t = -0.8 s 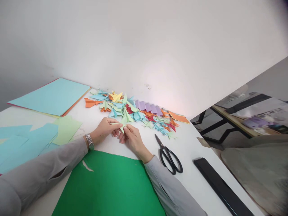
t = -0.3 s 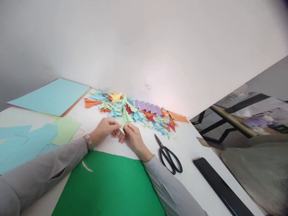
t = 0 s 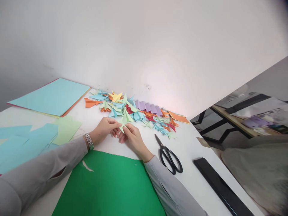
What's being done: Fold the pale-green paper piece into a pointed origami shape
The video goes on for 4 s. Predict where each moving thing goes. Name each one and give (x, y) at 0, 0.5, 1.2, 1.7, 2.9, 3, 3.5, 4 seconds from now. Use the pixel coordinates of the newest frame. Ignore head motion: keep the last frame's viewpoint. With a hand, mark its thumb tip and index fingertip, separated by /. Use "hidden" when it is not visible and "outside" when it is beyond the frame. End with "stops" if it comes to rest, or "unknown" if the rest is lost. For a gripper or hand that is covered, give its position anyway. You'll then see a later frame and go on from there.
left hand: (124, 125)/(120, 130) (125, 128)/(119, 131) (126, 129)/(119, 132) (128, 131)/(119, 134) (126, 134)/(121, 136) (126, 134)/(121, 136) (127, 130)/(119, 135) (124, 122)/(122, 133)
right hand: (122, 125)/(123, 132) (122, 125)/(123, 132) (125, 123)/(125, 133) (122, 125)/(124, 134) (122, 126)/(125, 139) (123, 126)/(126, 138) stops

